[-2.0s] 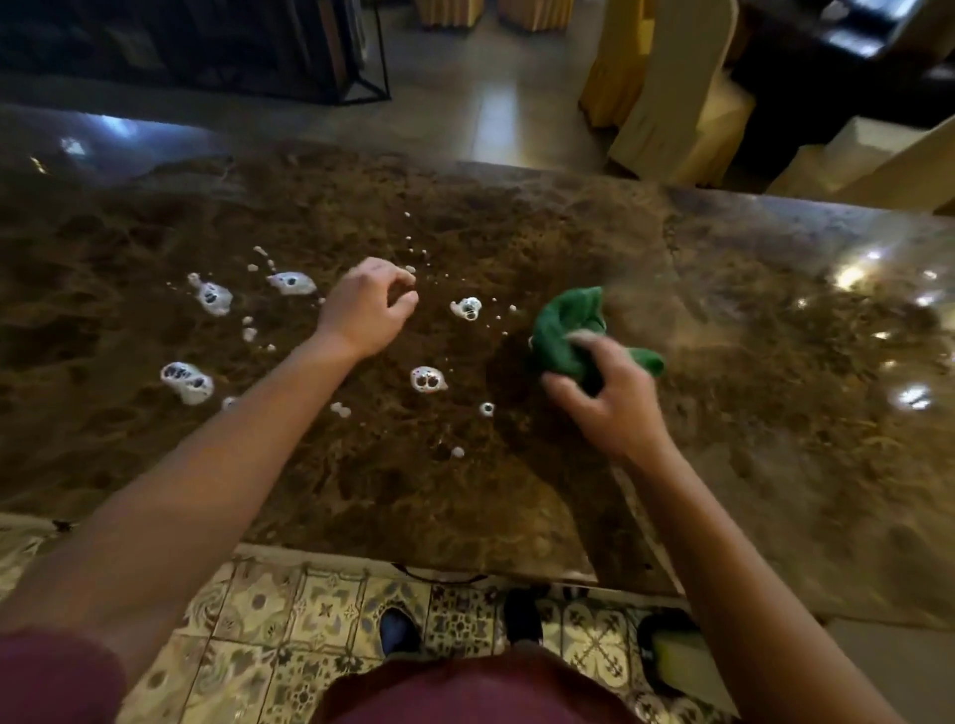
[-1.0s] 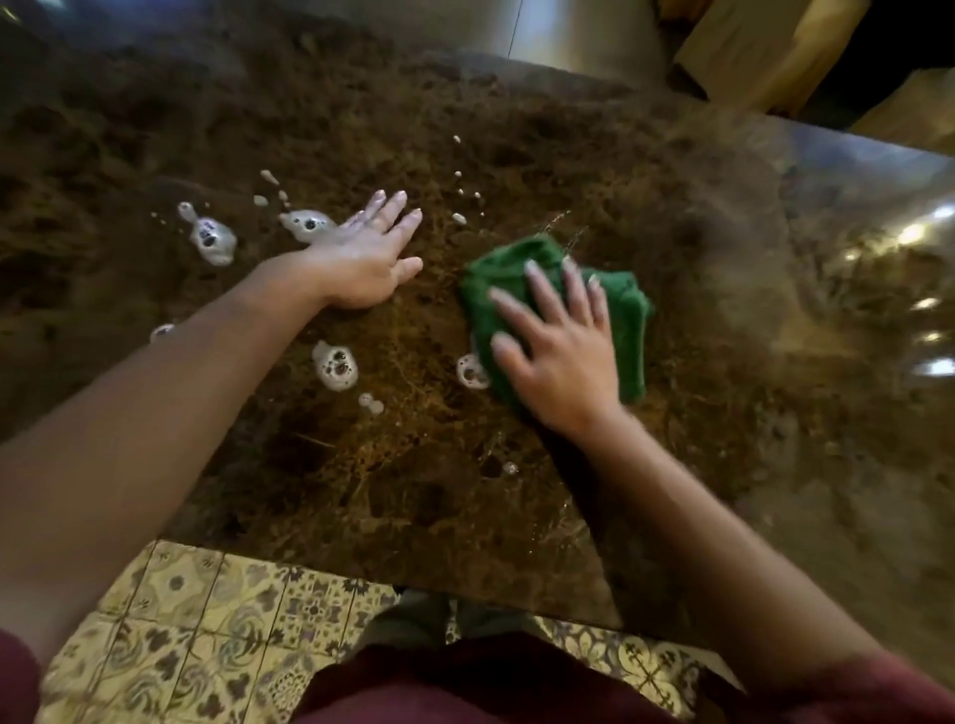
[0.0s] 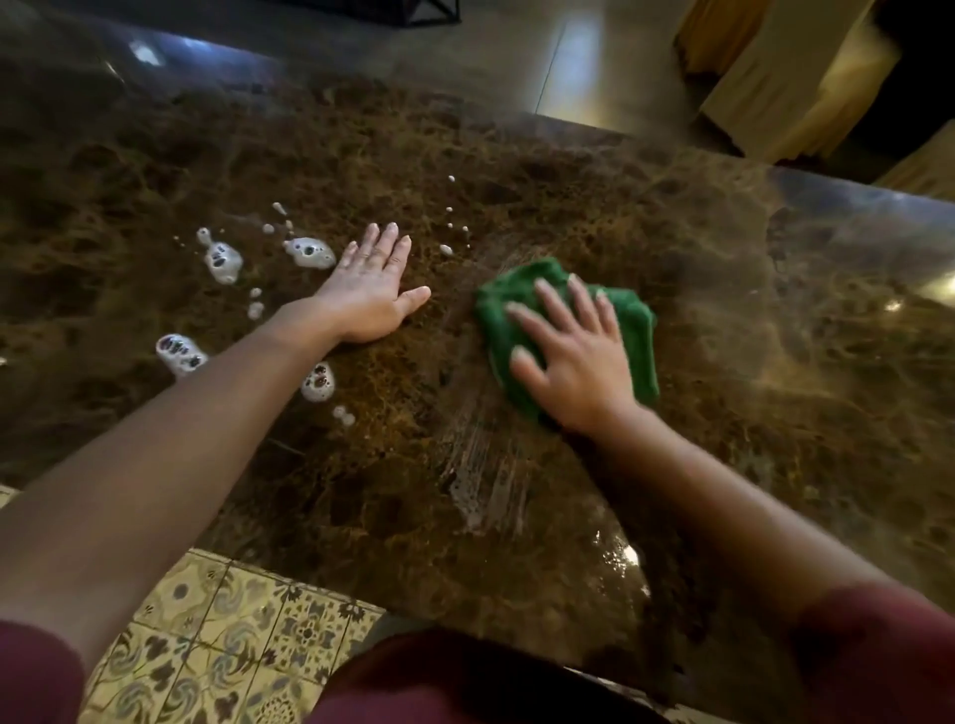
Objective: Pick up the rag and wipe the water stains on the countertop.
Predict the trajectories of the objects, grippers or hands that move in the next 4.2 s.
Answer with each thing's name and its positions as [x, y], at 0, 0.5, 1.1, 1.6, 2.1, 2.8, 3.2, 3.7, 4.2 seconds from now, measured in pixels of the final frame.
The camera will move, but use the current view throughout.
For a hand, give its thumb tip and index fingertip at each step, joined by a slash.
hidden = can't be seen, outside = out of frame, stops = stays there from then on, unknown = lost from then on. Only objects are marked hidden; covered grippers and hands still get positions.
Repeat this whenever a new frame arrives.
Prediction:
green cleaning rag: [564, 340] [523, 440] [516, 439] [512, 431] [532, 323] [525, 400] [454, 477] [442, 485] [509, 438]
right hand: [511, 337]/[513, 297] [475, 445]/[473, 392] [462, 446]/[471, 389] [450, 454]/[469, 397] [472, 318]/[505, 283] [472, 379]/[503, 337] [395, 488]/[426, 430] [384, 479]/[425, 424] [458, 411]/[505, 371]

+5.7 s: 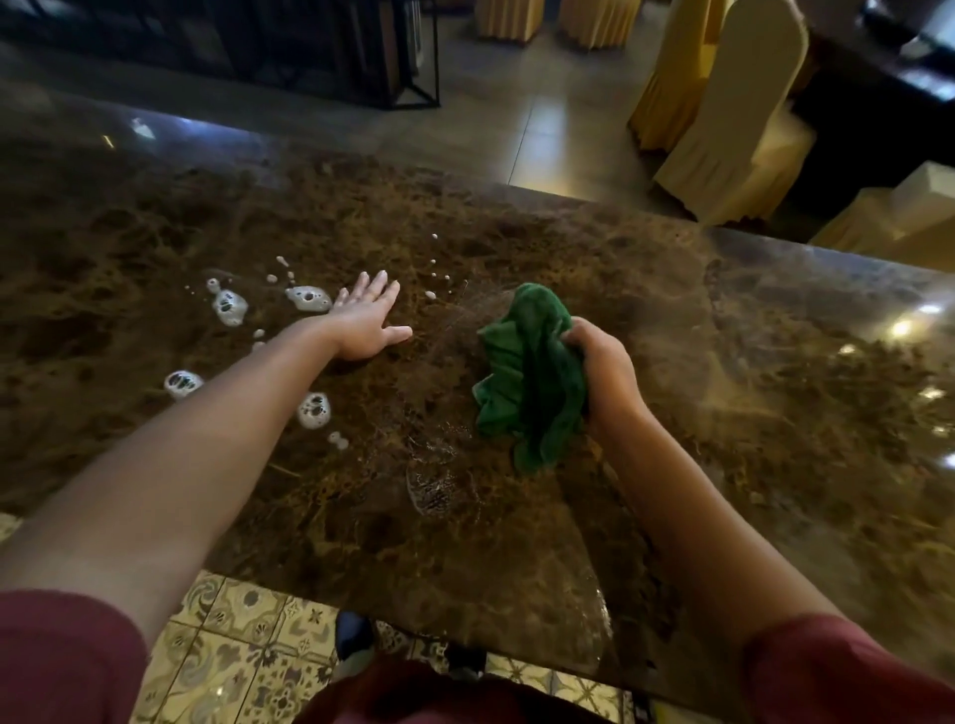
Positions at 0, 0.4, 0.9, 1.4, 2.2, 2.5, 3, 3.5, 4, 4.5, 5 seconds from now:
green cleaning rag: [533, 376] [562, 382] [504, 308] [451, 259] [459, 355] [394, 315] [385, 370] [328, 268] [254, 403] [277, 253] [311, 293]
left hand: [405, 329]/[394, 281] [409, 327]/[394, 278] [343, 259]/[343, 236] [272, 240]/[287, 230] [267, 240]/[283, 230] [269, 241]/[286, 229] [153, 290]/[142, 257] [139, 288]/[126, 255] [127, 283]/[126, 254] stops
right hand: [557, 339]/[537, 338] [539, 368]/[573, 340] [469, 302]/[501, 276] [416, 252]/[441, 234] [424, 353]/[450, 323] [356, 308]/[383, 280] [343, 336]/[381, 315] [291, 244]/[334, 227] [204, 393]/[235, 350] [229, 240]/[265, 219] [264, 285]/[302, 257]

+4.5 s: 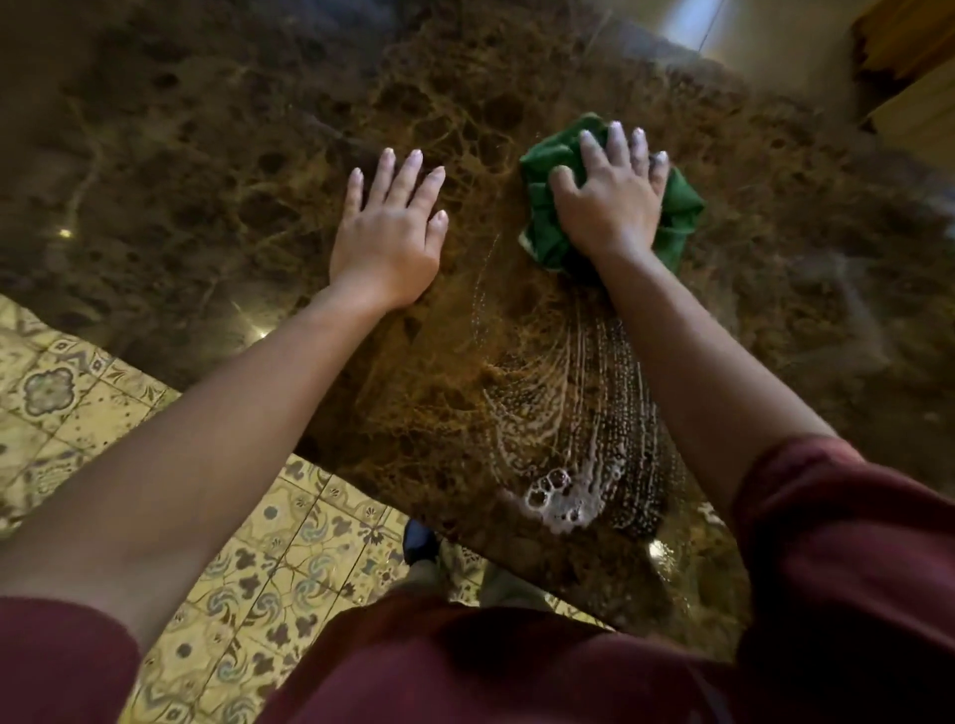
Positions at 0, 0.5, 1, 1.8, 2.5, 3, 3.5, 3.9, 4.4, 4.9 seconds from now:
green cleaning rag: [607, 199] [660, 272] [577, 417] [720, 425] [721, 413] [712, 463] [674, 415] [723, 358] [704, 342] [734, 353]
left hand: [441, 211]/[434, 168] [446, 213]/[435, 167] [448, 216]/[434, 168] [434, 259]/[418, 204] stops
right hand: [566, 173]/[593, 142] [615, 252]/[645, 214] [522, 389]/[533, 333] [738, 404]/[766, 365] [692, 414]/[749, 389] [686, 466]/[740, 436] [641, 425]/[696, 388] [686, 365]/[730, 338] [673, 346]/[721, 319] [700, 354]/[747, 329]

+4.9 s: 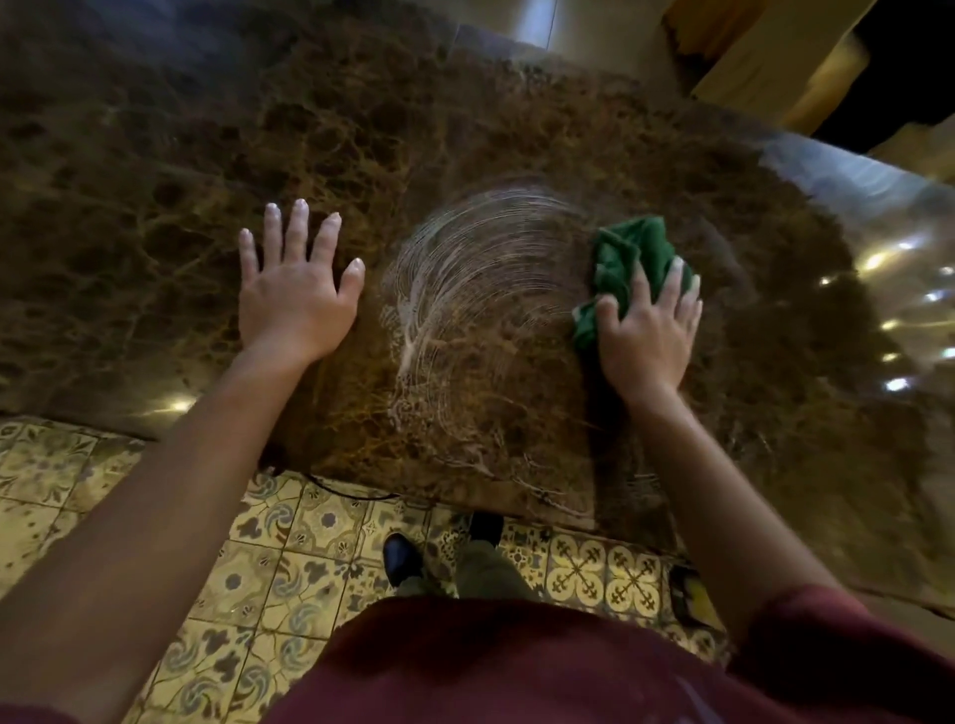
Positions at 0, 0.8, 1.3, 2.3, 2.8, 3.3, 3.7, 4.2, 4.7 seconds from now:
green cleaning rag: [630, 284] [489, 353] [668, 395] [497, 402] [723, 416] [852, 481] [946, 459] outside outside
left hand: [354, 259]/[326, 213] [354, 260]/[327, 215] [354, 261]/[326, 215] [352, 262]/[323, 220] [738, 397]/[719, 356] outside outside outside outside
right hand: [604, 289]/[635, 263] [474, 369]/[507, 321] [648, 407]/[688, 379] [524, 414]/[519, 380] [821, 341]/[792, 301] [888, 416]/[840, 383] outside outside outside

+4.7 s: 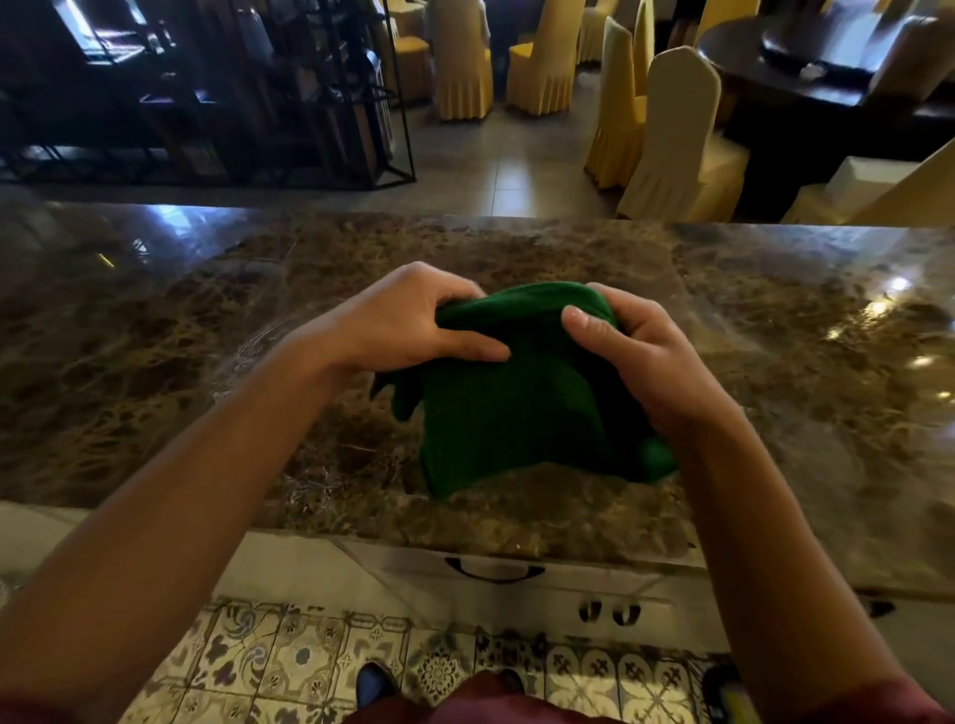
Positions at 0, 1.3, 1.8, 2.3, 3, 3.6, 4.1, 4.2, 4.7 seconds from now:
green cleaning rag: [525, 388] [591, 429] [507, 393] [425, 320] [325, 337] [249, 396] [299, 447] [313, 445] [438, 451]
left hand: [502, 350]/[499, 330] [324, 337]/[311, 316] [195, 356]/[177, 345] [187, 357]/[176, 341] [131, 374]/[115, 356] [119, 371]/[116, 354] [169, 373]/[156, 352] [200, 372]/[188, 351] [287, 366]/[280, 346]
right hand: [568, 317]/[541, 316] [524, 408]/[541, 372] [443, 364]/[473, 336] [370, 306]/[395, 282] [283, 285]/[315, 280] [174, 442]/[170, 408] [279, 395]/[315, 356] [274, 407]/[324, 372] [392, 439]/[422, 402]

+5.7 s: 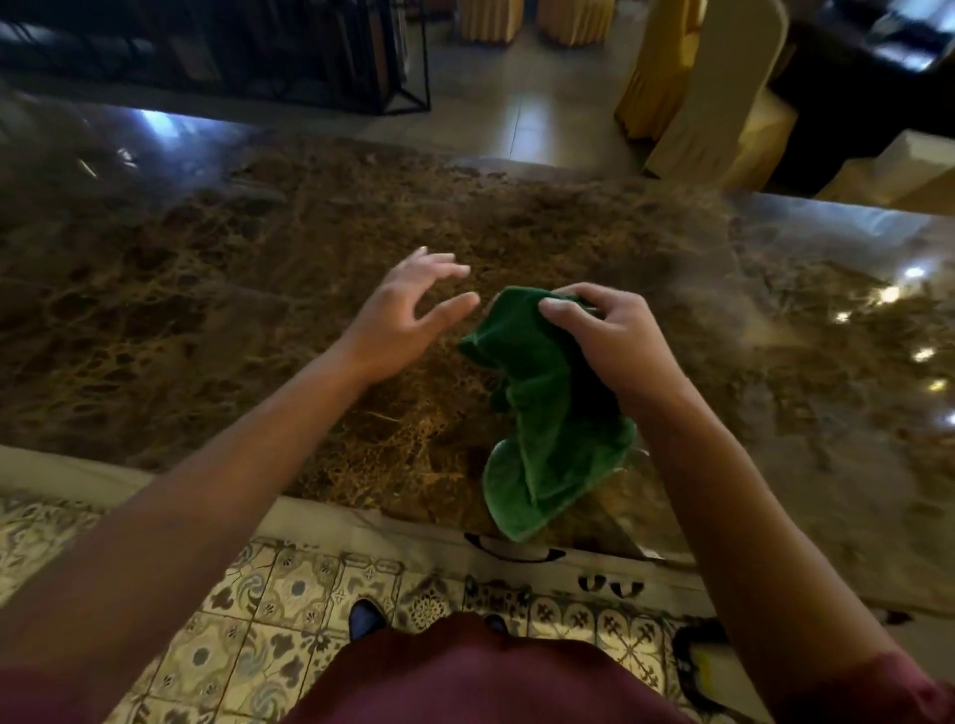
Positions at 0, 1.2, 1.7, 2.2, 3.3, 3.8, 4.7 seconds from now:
green cleaning rag: [549, 403] [733, 491] outside outside outside outside [918, 351]
left hand: [463, 301]/[463, 277] [780, 384]/[783, 396] [952, 434]/[944, 417] outside outside [912, 328]/[905, 322] [907, 341]/[875, 299]
right hand: [543, 305]/[536, 310] [791, 607]/[788, 571] outside outside outside outside outside

